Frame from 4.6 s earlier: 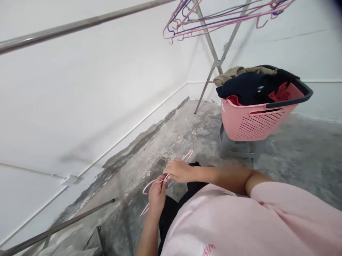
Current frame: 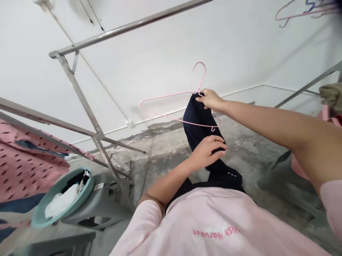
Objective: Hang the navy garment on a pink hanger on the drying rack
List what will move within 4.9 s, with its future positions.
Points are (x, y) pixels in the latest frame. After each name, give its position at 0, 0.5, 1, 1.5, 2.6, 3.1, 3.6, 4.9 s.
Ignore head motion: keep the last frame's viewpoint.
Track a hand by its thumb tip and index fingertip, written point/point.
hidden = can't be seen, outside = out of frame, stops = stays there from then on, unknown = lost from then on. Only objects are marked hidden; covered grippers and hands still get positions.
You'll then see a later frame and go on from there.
pink hanger: (187, 108) (187, 102) (175, 110) (194, 119) (252, 98) (219, 115) (201, 125) (214, 142)
navy jacket: (203, 132) (195, 131) (188, 129) (203, 135) (183, 120) (185, 132) (185, 134) (218, 152)
left hand: (225, 152)/(228, 151) (185, 139)/(183, 137) (202, 133)/(179, 118) (184, 123)/(180, 114) (173, 89)/(179, 84) (154, 94)/(162, 88) (149, 105)/(156, 99) (178, 152)/(184, 150)
right hand: (195, 87)/(194, 91) (194, 97)/(205, 97) (185, 104)/(194, 107) (206, 105)/(211, 110) (277, 108)/(253, 126) unknown

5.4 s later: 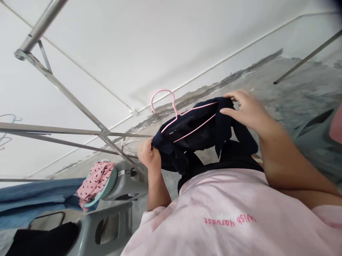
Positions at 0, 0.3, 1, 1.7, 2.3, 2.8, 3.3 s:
pink hanger: (187, 123) (187, 124) (191, 121) (178, 113) (165, 122) (178, 127) (179, 126)
navy jacket: (199, 134) (196, 135) (206, 125) (196, 130) (188, 131) (199, 139) (206, 138)
left hand: (153, 144)/(156, 138) (151, 146)/(155, 139) (153, 132)/(159, 123) (143, 128)/(148, 118) (138, 140)/(141, 128) (157, 138)/(161, 127) (161, 129)/(160, 127)
right hand: (223, 109)/(223, 98) (216, 115)/(213, 102) (255, 93)/(244, 93) (231, 118)/(226, 112) (225, 113)/(224, 102) (221, 117)/(226, 113) (220, 117)/(226, 112)

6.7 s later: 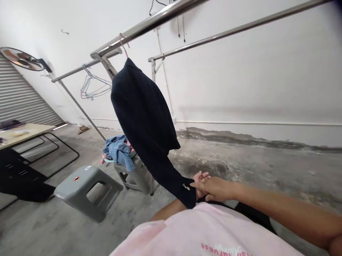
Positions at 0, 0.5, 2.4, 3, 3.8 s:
pink hanger: hidden hidden hidden outside (250, 146)
left hand: (199, 170)/(208, 174) (216, 172)/(221, 174) (215, 174)/(215, 173) (224, 176)/(225, 176) (256, 160)/(255, 154)
right hand: (211, 202)/(193, 185) (233, 205)/(224, 193) unknown

